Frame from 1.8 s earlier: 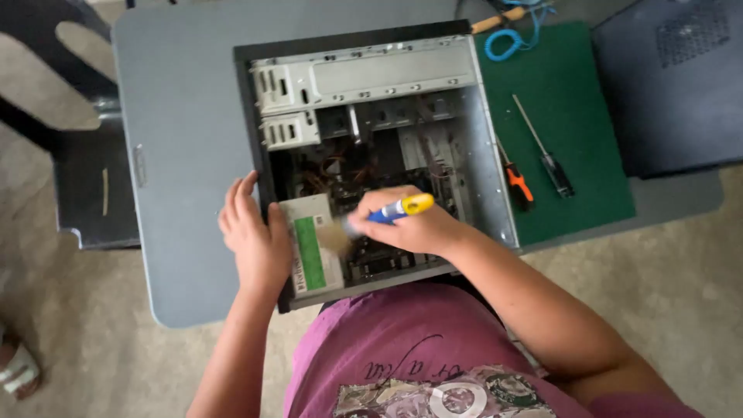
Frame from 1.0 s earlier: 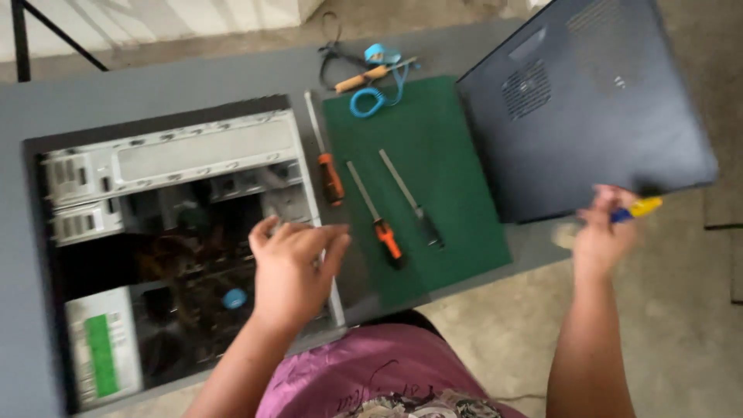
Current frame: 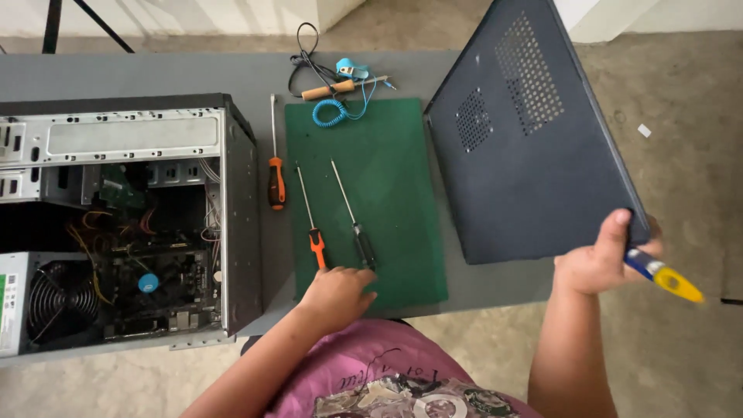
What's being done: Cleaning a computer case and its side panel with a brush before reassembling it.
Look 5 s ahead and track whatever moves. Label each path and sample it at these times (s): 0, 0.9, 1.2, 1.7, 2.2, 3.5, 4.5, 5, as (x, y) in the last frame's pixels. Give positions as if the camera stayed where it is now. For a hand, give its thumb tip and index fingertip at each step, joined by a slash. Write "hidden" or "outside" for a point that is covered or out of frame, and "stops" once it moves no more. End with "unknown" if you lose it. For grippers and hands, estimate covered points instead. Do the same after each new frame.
blue and yellow paintbrush: (641, 262) (557, 240) (545, 191) (489, 143) (461, 183) (456, 207) (439, 201) (481, 178)
black vented computer side panel: (532, 145) (390, 138) (323, 152) (379, 183) (381, 192) (394, 194) (345, 206) (357, 204)
left hand: (373, 294)/(372, 276) (210, 144)/(245, 178) (178, 173)/(186, 223) (280, 236)/(296, 213) (285, 240)/(304, 223) (331, 223)/(328, 203) (312, 216)/(296, 225) (318, 225)/(295, 242)
right hand: (624, 217)/(633, 226) (577, 207)/(560, 221) (560, 170)/(531, 170) (449, 120)/(452, 114) (412, 152)/(441, 156) (406, 162)/(411, 156) (386, 155)/(386, 148) (450, 147)/(450, 142)

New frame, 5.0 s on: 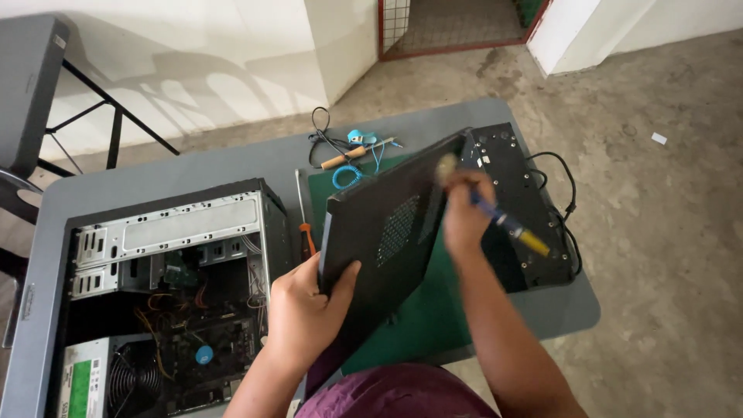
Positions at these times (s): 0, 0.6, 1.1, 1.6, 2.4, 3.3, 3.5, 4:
blue and yellow paintbrush: (490, 209) (448, 262) (448, 257) (455, 247) (429, 226) (459, 273) (451, 294) (462, 217)
black vented computer side panel: (383, 250) (369, 250) (364, 249) (356, 246) (373, 265) (363, 246) (364, 245) (357, 239)
left hand: (352, 269)/(334, 287) (344, 257)/(328, 276) (334, 252)/(322, 264) (324, 252)/(312, 261) (352, 249)/(343, 255) (328, 248)/(319, 255) (332, 248)/(324, 252) (323, 246)/(315, 239)
right hand: (457, 186)/(456, 182) (404, 236)/(410, 234) (413, 235)/(413, 235) (426, 230)/(427, 229) (367, 189)/(373, 184) (427, 258)/(437, 269) (424, 286)/(432, 295) (426, 205)/(437, 210)

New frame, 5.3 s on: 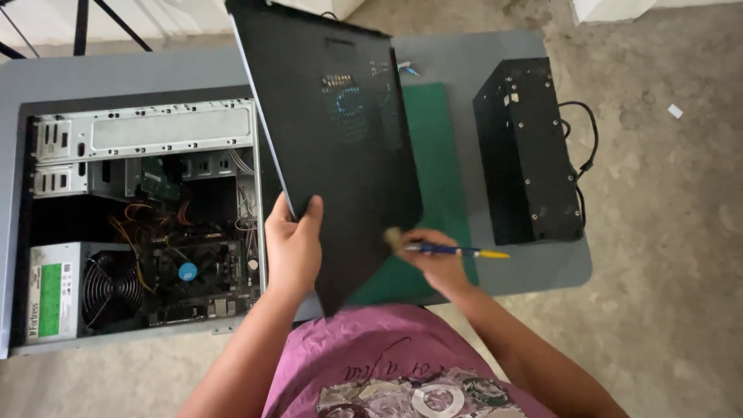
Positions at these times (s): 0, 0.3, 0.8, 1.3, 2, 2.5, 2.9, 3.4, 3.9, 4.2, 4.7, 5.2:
blue and yellow paintbrush: (443, 250) (409, 273) (411, 291) (485, 182) (452, 196) (396, 269) (494, 149) (435, 212) (443, 238) (458, 219) (421, 279) (486, 200)
black vented computer side panel: (342, 151) (346, 116) (318, 106) (298, 122) (303, 119) (309, 101) (337, 133) (349, 125) (364, 115) (362, 130) (345, 105) (336, 109)
left hand: (311, 200)/(316, 193) (304, 179)/(310, 175) (282, 175)/(290, 169) (254, 192)/(258, 183) (263, 207)/(268, 200) (282, 190)/(289, 188) (304, 216)/(311, 209) (309, 208)/(318, 190) (329, 216)/(339, 196) (321, 215)/(337, 214) (313, 200)/(319, 205) (293, 196)/(300, 215)
right hand: (399, 252)/(405, 241) (356, 285)/(355, 278) (358, 295)/(346, 282) (441, 172)/(447, 167) (412, 188)/(415, 186) (309, 273)/(320, 251) (452, 128)/(456, 140) (378, 203)/(382, 201) (379, 220)/(386, 212) (411, 197)/(419, 191) (369, 248)/(372, 246) (445, 175)/(449, 187)

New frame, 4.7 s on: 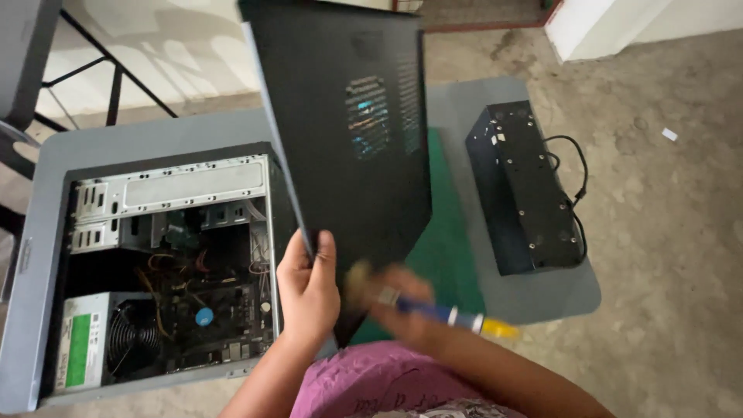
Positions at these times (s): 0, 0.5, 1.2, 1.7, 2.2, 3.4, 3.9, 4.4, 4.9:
blue and yellow paintbrush: (427, 310) (484, 232) (480, 199) (418, 295) (472, 121) (408, 237) (409, 251) stops
black vented computer side panel: (348, 157) (340, 161) (369, 181) (378, 169) (399, 224) (130, 130) (177, 179) (146, 279) (163, 280)
left hand: (323, 241)/(328, 245) (305, 237)/(312, 254) (333, 257)/(345, 262) (327, 241)/(343, 247) (361, 275)/(369, 255) (117, 193)/(74, 155) (79, 277)/(76, 253) (114, 397)/(134, 365) (125, 398)/(146, 376)
right hand: (376, 282)/(379, 280) (444, 211)/(449, 222) (437, 182)/(441, 180) (357, 274)/(358, 260) (418, 91)/(426, 87) (411, 255)/(420, 242) (346, 174)/(323, 175) (263, 261)/(285, 234) (272, 275)/(290, 246)

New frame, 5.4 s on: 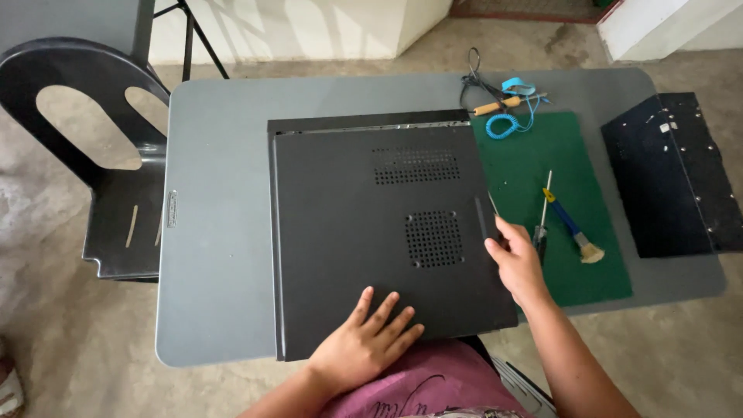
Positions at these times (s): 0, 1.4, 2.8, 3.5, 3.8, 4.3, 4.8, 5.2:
black vented computer side panel: (389, 236) (395, 229) (392, 228) (391, 225) (390, 225) (391, 223) (485, 185) (457, 159)
left hand: (397, 343)/(421, 327) (331, 244)/(309, 209) (310, 226)/(275, 197) (310, 225)/(272, 193) (306, 228)/(262, 201) (298, 229)/(263, 201) (324, 262)/(275, 232) (353, 206)/(346, 206)
right hand: (490, 240)/(498, 216) (490, 236)/(502, 211) (494, 233)/(498, 212) (481, 227)/(494, 201) (483, 228)/(495, 200) (482, 224)/(492, 201) (599, 211)/(592, 190) (500, 259)/(511, 224)

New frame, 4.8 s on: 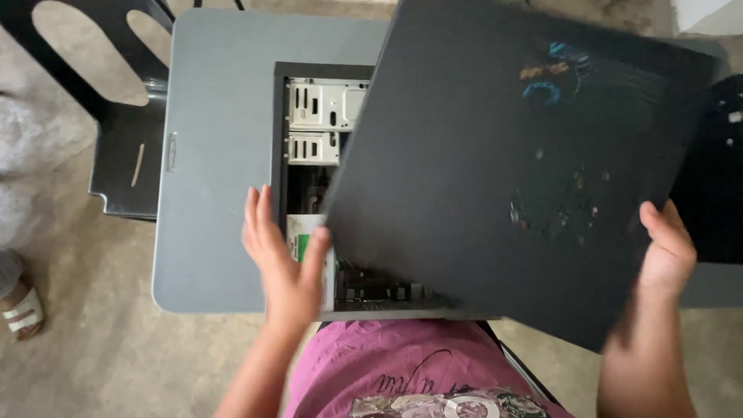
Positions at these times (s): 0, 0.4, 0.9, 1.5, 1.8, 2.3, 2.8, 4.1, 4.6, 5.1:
black vented computer side panel: (517, 163) (489, 129) (414, 209) (407, 209) (399, 198) stops
left hand: (323, 231)/(272, 192) (361, 171)/(355, 169) (307, 194)/(293, 186) (305, 213)/(295, 200) (309, 213)/(295, 195) (363, 253)/(327, 205) (374, 307)/(396, 281) (370, 314)/(387, 289) stops
right hand: (644, 207)/(639, 181) (520, 249)/(539, 212) (536, 240)/(541, 212) (506, 226)/(520, 200) (498, 222)/(519, 193) (500, 223)/(522, 194) (505, 222)/(521, 197) (480, 121)/(515, 108) (484, 120)/(515, 102) (484, 118)/(511, 100)

